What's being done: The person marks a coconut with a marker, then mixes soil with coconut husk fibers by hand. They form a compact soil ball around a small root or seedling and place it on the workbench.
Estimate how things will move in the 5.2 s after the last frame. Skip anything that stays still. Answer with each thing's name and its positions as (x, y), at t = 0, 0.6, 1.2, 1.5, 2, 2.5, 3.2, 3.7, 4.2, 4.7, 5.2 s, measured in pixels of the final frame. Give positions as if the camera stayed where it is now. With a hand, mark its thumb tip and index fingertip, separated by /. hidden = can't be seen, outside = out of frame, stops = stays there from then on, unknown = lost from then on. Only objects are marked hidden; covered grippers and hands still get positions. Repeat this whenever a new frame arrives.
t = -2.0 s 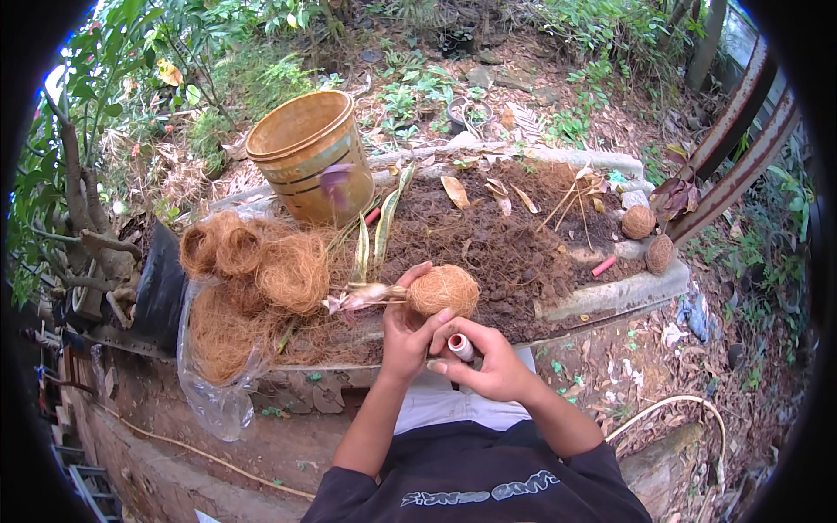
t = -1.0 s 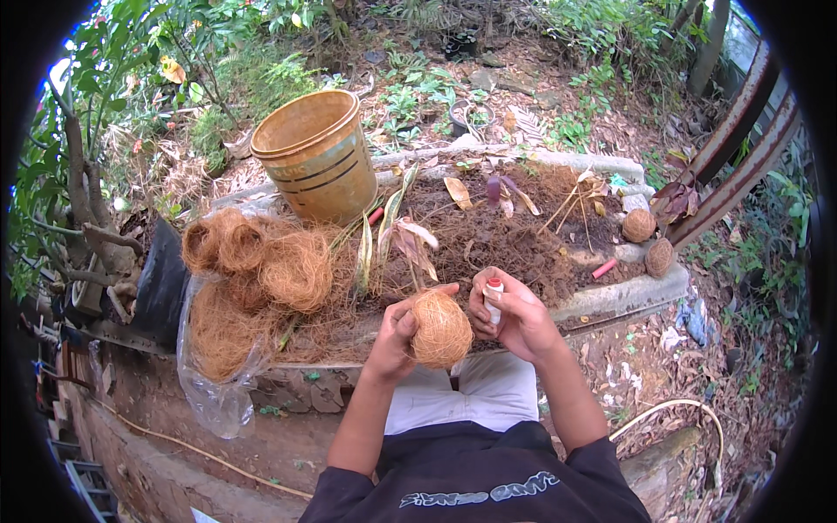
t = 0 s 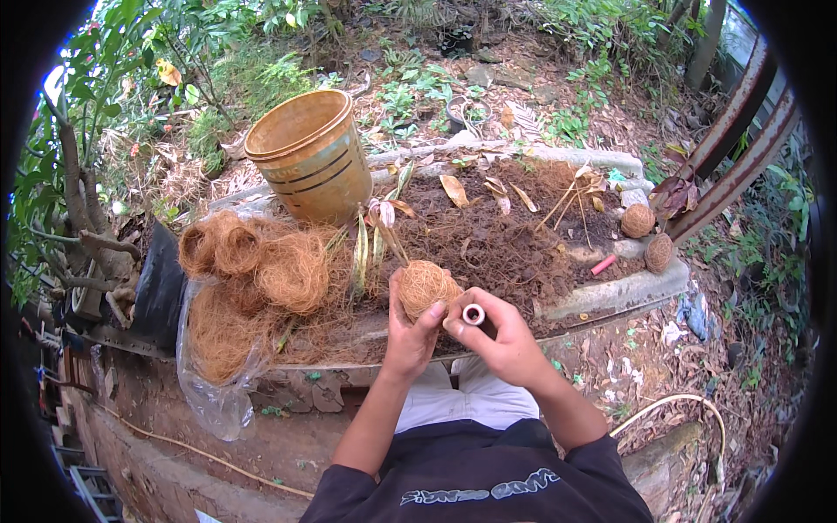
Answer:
coconut fiber ball with seedling: (428, 292) (437, 296) (429, 297) (437, 288) (432, 294) (438, 329) (450, 307) (439, 293) (421, 332) (445, 313) (435, 304)
white thread spool with red core: (475, 316) (452, 363) (453, 346) (463, 333) (454, 346) (495, 291) (472, 333) (432, 384) (484, 307) (489, 287) (483, 330)
left hand: (440, 305)/(415, 268) (442, 311)/(420, 267) (442, 311)/(409, 268) (441, 310)/(412, 269) (390, 305)/(418, 270) (413, 317)/(441, 291) (442, 317)/(433, 281) (416, 298)/(415, 269) (385, 294)/(431, 296) (459, 322)/(444, 282) (462, 327)/(423, 275)
right hand: (449, 325)/(452, 326) (427, 378)/(431, 365) (432, 362)/(440, 343) (437, 354)/(442, 325) (452, 358)/(437, 349) (490, 283)/(474, 275) (449, 351)/(448, 333) (424, 396)/(418, 383) (478, 301)/(467, 306) (476, 282)/(473, 270) (460, 336)/(452, 323)

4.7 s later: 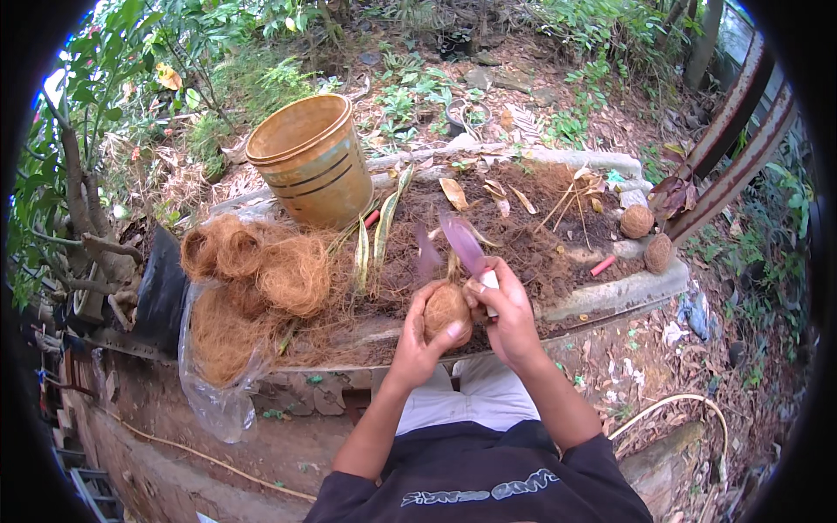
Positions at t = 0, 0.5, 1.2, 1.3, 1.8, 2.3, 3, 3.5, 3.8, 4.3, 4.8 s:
coconut fiber ball with seedling: (446, 314) (436, 305) (442, 290) (438, 290) (430, 308) (457, 320) (441, 300) (431, 287) (427, 284) (440, 284) (440, 291)
white thread spool with red core: (489, 288) (484, 330) (447, 366) (442, 373) (488, 316) (503, 276) (480, 322) (451, 361) (479, 352) (481, 337) (480, 318)
left hand: (460, 323)/(444, 284) (463, 328)/(424, 277) (446, 311)/(419, 265) (443, 310)/(415, 263) (390, 319)/(427, 280) (460, 344)/(451, 288) (452, 316)/(437, 272) (430, 290)/(417, 262) (407, 282)/(426, 258) (408, 280)/(446, 266) (411, 304)/(421, 263)
right hand: (476, 283)/(474, 271) (461, 336)/(453, 324) (428, 379)/(425, 366) (425, 388)/(420, 376) (487, 317)/(476, 329) (493, 276)/(482, 271) (457, 335)/(457, 332) (438, 374)/(430, 352) (458, 363)/(450, 351) (474, 334)/(463, 334) (478, 304)/(466, 308)

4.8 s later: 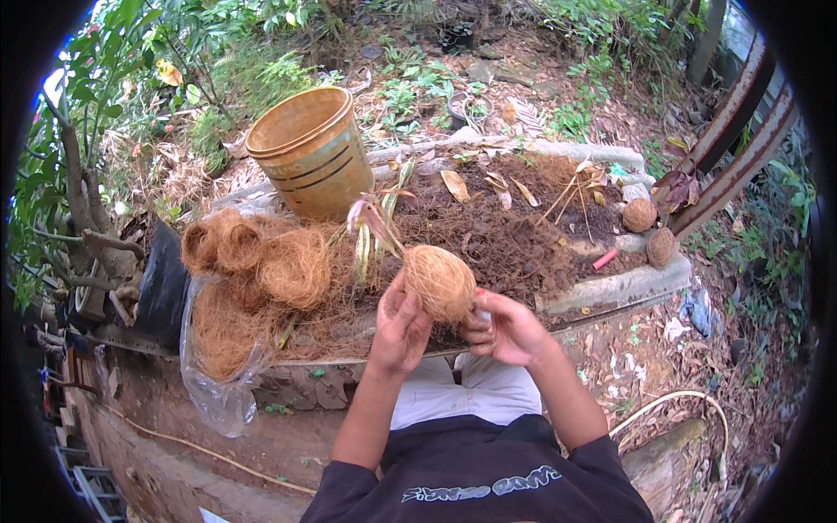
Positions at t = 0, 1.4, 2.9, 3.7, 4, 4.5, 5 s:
coconut fiber ball with seedling: (439, 284) (444, 281) (455, 327) (435, 306) (445, 295) stops
white thread spool with red core: (480, 311) (457, 362) (498, 312) (491, 312) (497, 297) (497, 295) (504, 286)
left hand: (410, 297)/(420, 256) (444, 289)/(429, 255) (436, 326)/(456, 287) (440, 296)/(434, 269) (447, 306)/(435, 263) (473, 349)/(433, 258) (475, 330)/(444, 259)
right hand: (478, 297)/(466, 301) (440, 380)/(438, 362) (488, 290)/(472, 295) (473, 305)/(473, 297) (483, 285)/(476, 280) (484, 294)/(476, 293) (491, 291)/(482, 284)

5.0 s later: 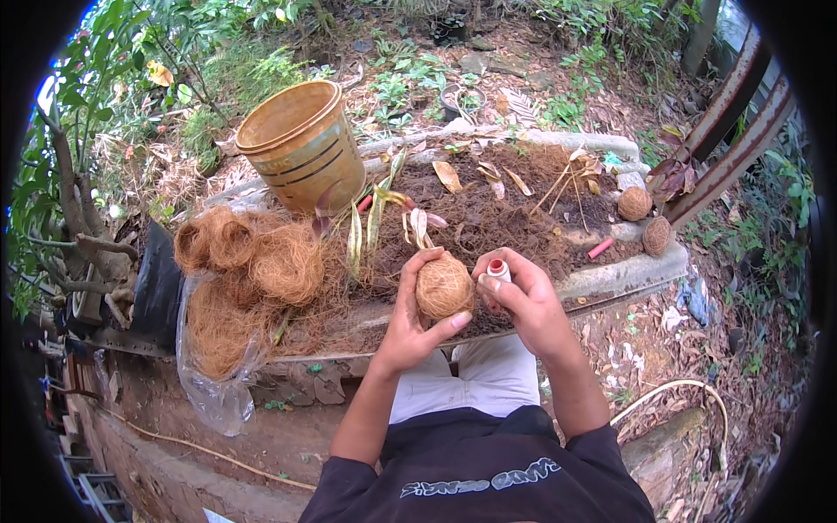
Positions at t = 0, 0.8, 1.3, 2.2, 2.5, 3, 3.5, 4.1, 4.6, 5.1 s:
coconut fiber ball with seedling: (443, 289) (459, 269) (459, 279) (462, 297) (448, 280) (449, 275) (428, 268) (445, 298) (448, 287) (443, 280)
white thread spool with red core: (498, 276) (458, 350) (459, 357) (512, 291) (491, 333) (488, 329) (465, 341) (506, 291) (489, 294) (444, 349)
left hand: (470, 321)/(436, 250) (464, 294)/(443, 242) (456, 314)/(438, 243) (474, 342)/(455, 264) (463, 320)/(429, 255) (451, 308)/(417, 254) (428, 292)/(397, 241) (463, 335)/(451, 269) (463, 328)/(435, 262) (463, 321)/(420, 253)
right hand: (485, 281)/(475, 274) (445, 362)/(450, 342) (451, 383)/(443, 371) (500, 277)/(490, 274) (465, 336)/(461, 310) (468, 323)/(455, 313) (456, 334)/(441, 330) (498, 280)/(488, 299) (464, 308)/(461, 302) (426, 374)/(426, 352)

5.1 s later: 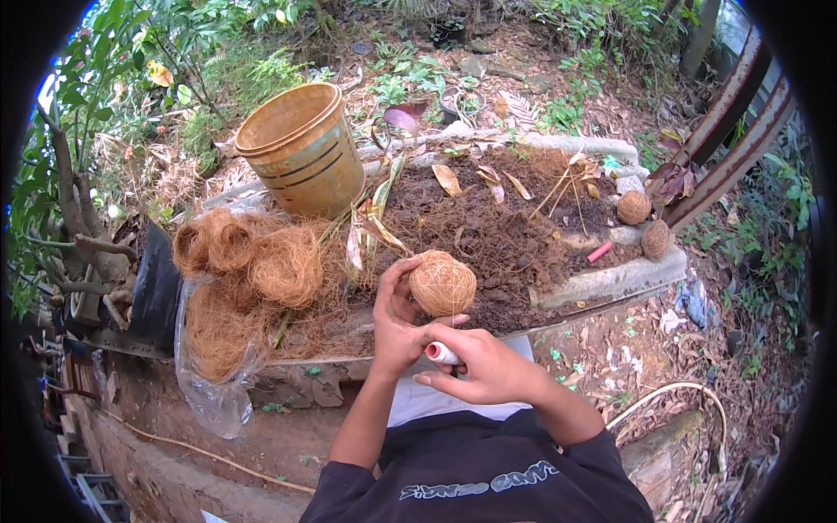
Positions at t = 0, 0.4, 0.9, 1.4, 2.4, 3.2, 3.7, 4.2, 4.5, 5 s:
coconut fiber ball with seedling: (442, 284) (442, 289) (440, 287) (445, 286) (434, 301) (444, 315) (439, 286) (432, 292) (416, 288) (414, 274)
white thread spool with red core: (443, 353) (438, 362) (451, 353) (457, 388) (446, 353) (482, 277) (479, 289) (480, 282) (491, 277) (448, 331)
left hand: (462, 325)/(419, 256) (437, 315)/(412, 261) (442, 319)/(403, 264) (457, 319)/(420, 277) (437, 330)/(416, 261) (453, 349)/(449, 289) (446, 319)/(408, 259) (455, 303)/(424, 261) (429, 291)/(402, 263) (401, 281)/(400, 257)
right hand: (425, 378)/(425, 356) (429, 383)/(421, 360) (434, 385)/(421, 367) (441, 423)/(429, 401) (442, 387)/(424, 374) (473, 277)/(467, 270) (459, 299)/(457, 290) (461, 289)/(458, 283) (466, 290)/(464, 293) (432, 344)/(433, 332)

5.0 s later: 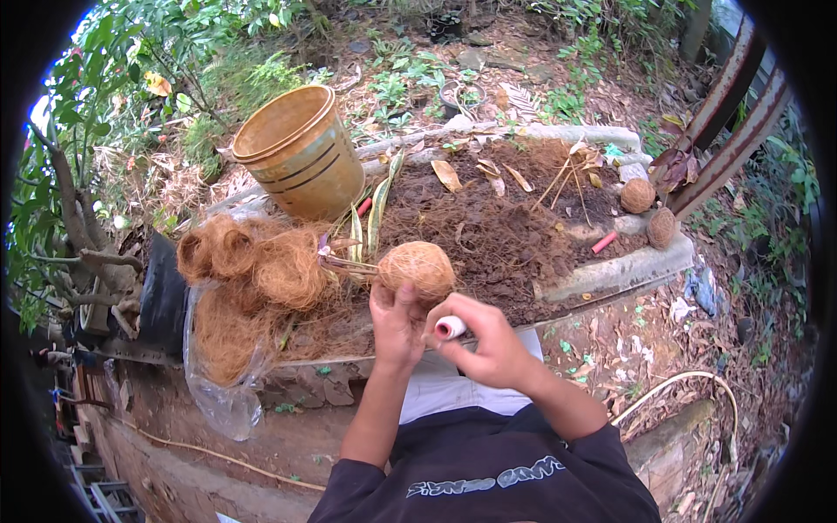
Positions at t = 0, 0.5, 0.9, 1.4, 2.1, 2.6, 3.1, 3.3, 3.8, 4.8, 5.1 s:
coconut fiber ball with seedling: (416, 272) (404, 270) (404, 271) (426, 290) (453, 314) (455, 315) (461, 313) (455, 307) (404, 266) (438, 296) (448, 306)
white thread spool with red core: (450, 328) (451, 359) (444, 376) (442, 386) (474, 341) (493, 282) (482, 264) (477, 274) (451, 299) (480, 294) (499, 261)
left hand: (403, 280)/(402, 256) (368, 279)/(394, 247) (390, 279)/(394, 240) (433, 287)/(414, 253) (457, 305)/(462, 281) (457, 316)/(455, 279) (451, 325)/(449, 279) (449, 330)/(445, 273) (378, 280)/(387, 247) (463, 318)/(440, 255) (481, 331)/(450, 260)
right hand: (434, 342)/(435, 330) (430, 380)/(431, 368) (428, 403)/(431, 389) (420, 409)/(425, 396) (483, 352)/(463, 337) (474, 292)/(478, 280) (474, 265)/(464, 256) (474, 261)/(462, 255) (446, 301)/(442, 287) (471, 316)/(464, 296) (484, 267)/(475, 262)

